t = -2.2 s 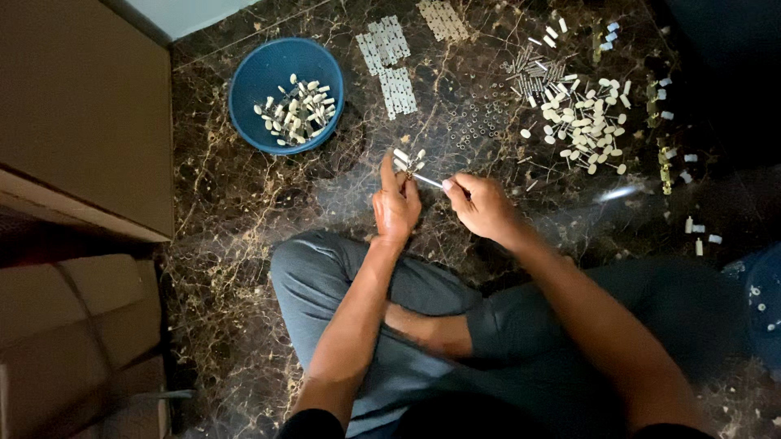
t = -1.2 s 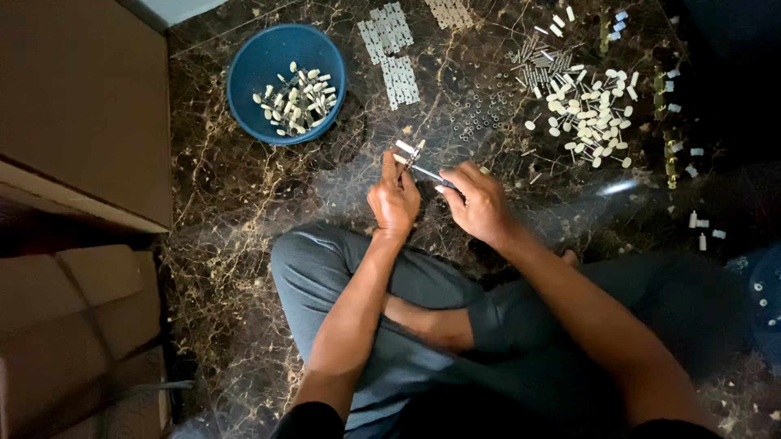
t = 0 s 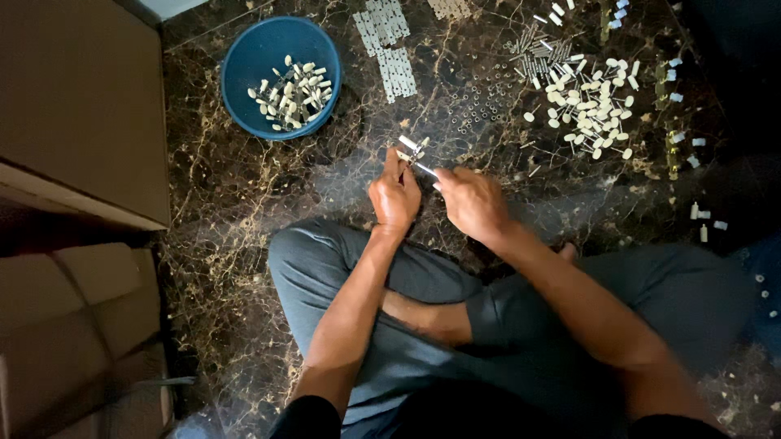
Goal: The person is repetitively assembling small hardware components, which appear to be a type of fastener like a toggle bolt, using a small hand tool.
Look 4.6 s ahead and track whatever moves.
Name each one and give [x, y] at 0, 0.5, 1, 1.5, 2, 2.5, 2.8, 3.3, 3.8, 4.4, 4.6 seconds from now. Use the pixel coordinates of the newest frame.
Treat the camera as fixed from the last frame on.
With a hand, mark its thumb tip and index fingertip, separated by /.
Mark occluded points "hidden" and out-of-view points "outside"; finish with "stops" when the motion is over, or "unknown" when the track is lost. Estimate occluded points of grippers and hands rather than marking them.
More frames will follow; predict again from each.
left hand: [407, 177]/[396, 152] [393, 156]/[408, 156] [397, 153]/[410, 162] [397, 156]/[410, 162] [397, 158]/[408, 163] [399, 154]/[405, 160] [398, 154]/[401, 166] [397, 153]/[400, 165] [397, 153]/[402, 162] stops
right hand: [441, 186]/[433, 173] [442, 185]/[432, 176] [435, 189]/[428, 188] [436, 188]/[428, 187] [429, 196]/[423, 186] [435, 188]/[441, 177] [434, 186]/[439, 181] [437, 182]/[439, 180] [435, 192]/[440, 177] [450, 177]/[446, 186] [435, 195]/[446, 179]

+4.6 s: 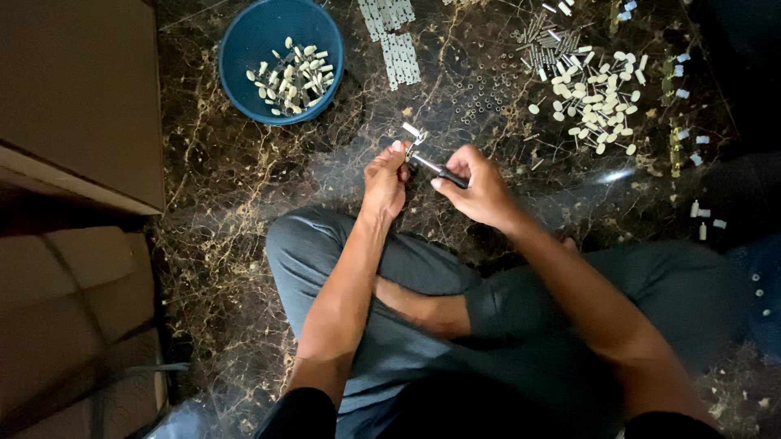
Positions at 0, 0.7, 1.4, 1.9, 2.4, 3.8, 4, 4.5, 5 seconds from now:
metal guitar tuner plate with cream knobs: [412, 144] [415, 146] [416, 144] [418, 145] [420, 144] [414, 147] [411, 146] [417, 149] [427, 156]
black-handled screwdriver: [442, 172] [442, 172] [441, 175] [445, 177] [444, 175] [450, 183] [451, 185] [462, 191] [462, 191]
left hand: [400, 142]/[409, 145] [403, 144]/[413, 148] [403, 143]/[412, 148] [404, 142]/[414, 149] [405, 141]/[416, 148] [413, 147]/[416, 148] [411, 145]/[416, 149] [417, 145]/[425, 148] [428, 156]/[433, 150]
right hand: [438, 184]/[449, 169] [445, 174]/[443, 186] [440, 184]/[444, 169] [447, 168]/[434, 172] [438, 180]/[435, 178] [442, 193]/[448, 177] [447, 175]/[461, 161] [565, 152]/[568, 151] [627, 133]/[626, 129]

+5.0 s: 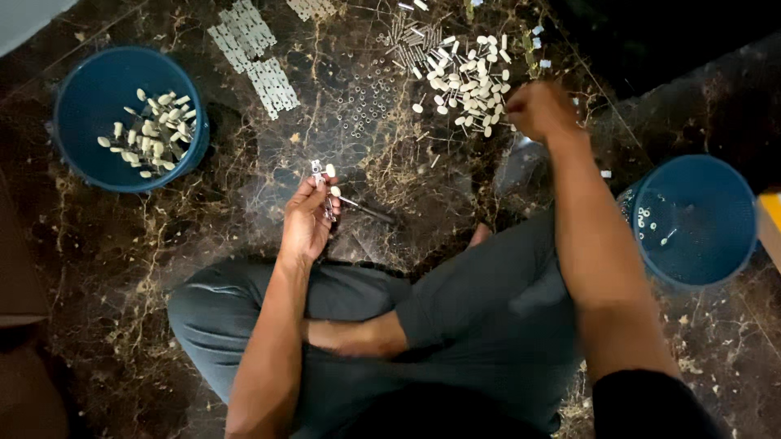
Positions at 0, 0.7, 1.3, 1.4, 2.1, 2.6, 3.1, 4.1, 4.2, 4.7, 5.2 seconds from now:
metal guitar tuner plate with cream knobs: [322, 185] [324, 184] [323, 180] [319, 178] [332, 184] [338, 185] [333, 187] [339, 198] [340, 200] [338, 195] [336, 194]
tuning peg with cream knob: hidden hidden hidden hidden [365, 192] [355, 205] [351, 211] [352, 221] [353, 222] [351, 214] [346, 215]
left hand: [323, 185]/[327, 178] [331, 190]/[330, 170] [334, 196]/[327, 168] [330, 193]/[322, 164] [336, 193]/[335, 167] [344, 200]/[344, 172] [342, 206]/[338, 171] [343, 206]/[346, 190] [345, 212]/[347, 191] [340, 202]/[345, 185] [334, 202]/[338, 186]
right hand: [506, 117]/[505, 113] [496, 130]/[490, 125] [483, 140]/[487, 145] [482, 129]/[479, 143] [378, 191]/[363, 187] [352, 204]/[343, 200] [354, 213]/[343, 206] [350, 219]/[333, 217] [351, 221]/[334, 219] [360, 219]/[345, 209] [353, 217]/[342, 210]

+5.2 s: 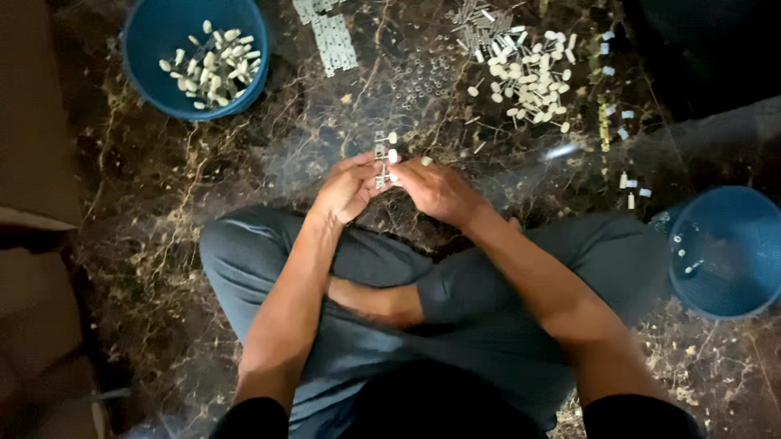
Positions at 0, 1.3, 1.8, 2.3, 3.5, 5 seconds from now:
metal guitar tuner plate with cream knobs: [381, 159] [387, 153] [378, 148] [367, 158] [364, 163] [368, 173]
tuning peg with cream knob: [392, 178] [400, 174] [393, 170] [377, 176] [373, 182] [377, 191]
white cylindrical roller post: [631, 201] [631, 201] [631, 201] [631, 201] [631, 208] [598, 229]
left hand: [377, 165]/[383, 151] [391, 163]/[392, 142] [385, 160]/[384, 141] [370, 166]/[367, 149] [365, 172]/[367, 155] [368, 180]/[370, 168]
right hand: [398, 181]/[388, 173] [402, 172]/[405, 194] [776, 169]/[755, 138] [614, 224]/[644, 211] [627, 220]/[626, 225] [606, 233]/[595, 228]

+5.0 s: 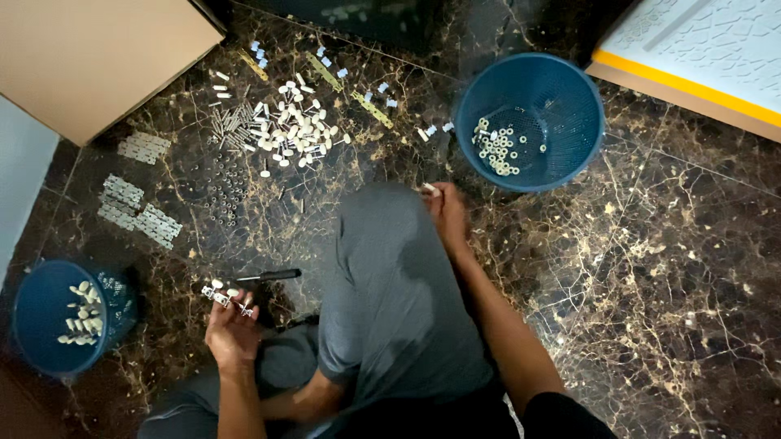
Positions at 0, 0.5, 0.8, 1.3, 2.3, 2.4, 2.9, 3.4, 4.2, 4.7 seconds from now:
metal guitar tuner plate with cream knobs: [228, 301] [222, 298] [221, 304] [187, 315] [199, 281] [194, 282] [184, 285] [196, 280] [206, 284] [206, 282]
tuning peg with cream knob: [249, 306] [243, 303] [241, 306] [206, 316] [226, 283] [220, 284] [221, 282] [230, 277] stops
white cylindrical roller post: [431, 189] [416, 183] [412, 149] hidden hidden hidden hidden hidden hidden hidden
left hand: [232, 306]/[229, 296] [233, 305]/[227, 294] [229, 309]/[216, 309] [198, 322]/[186, 317] [209, 291]/[198, 270] [203, 293]/[192, 271] [192, 295]/[184, 271] [201, 288]/[196, 268] [219, 284]/[211, 279] [221, 286]/[212, 279]
right hand: [435, 190]/[430, 190] [418, 185]/[415, 182] [414, 158]/[415, 155] [92, 266]/[63, 264] [232, 259]/[227, 256] [229, 264]/[221, 261] [229, 273]/[222, 272] [238, 274]/[228, 270] [215, 295]/[209, 285] [215, 296]/[209, 291]

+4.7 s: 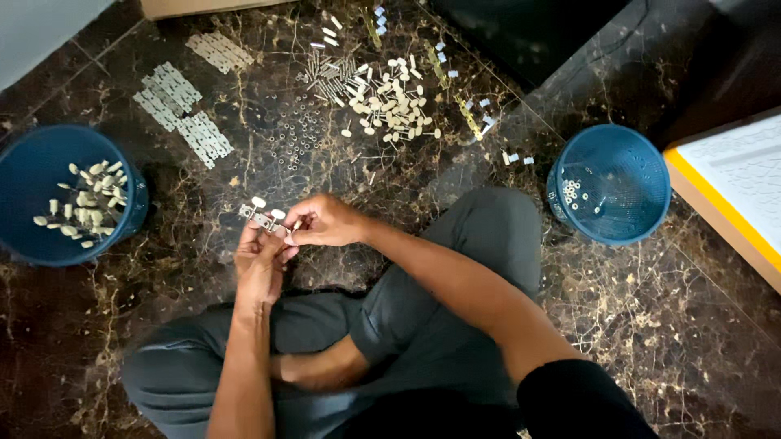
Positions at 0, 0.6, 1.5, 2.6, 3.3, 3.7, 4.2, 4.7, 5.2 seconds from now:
tuning peg with cream knob: [295, 227] [298, 225] [301, 223] [297, 218] [288, 207] [287, 204] [288, 202] [286, 201] [281, 199]
left hand: [280, 231]/[270, 220] [288, 232]/[281, 213] [293, 233]/[291, 232] [278, 220]/[280, 216] [262, 217]/[273, 213] [261, 215]/[275, 213] [263, 211]/[279, 210] [262, 210]/[275, 213] [256, 211]/[271, 212]
right hand: [289, 239]/[281, 231] [293, 236]/[283, 231] [295, 236]/[281, 225] [295, 224]/[282, 221] [294, 203]/[273, 174] [326, 145]/[317, 133] [326, 147]/[325, 145] [325, 156]/[322, 145] [322, 153]/[325, 147]

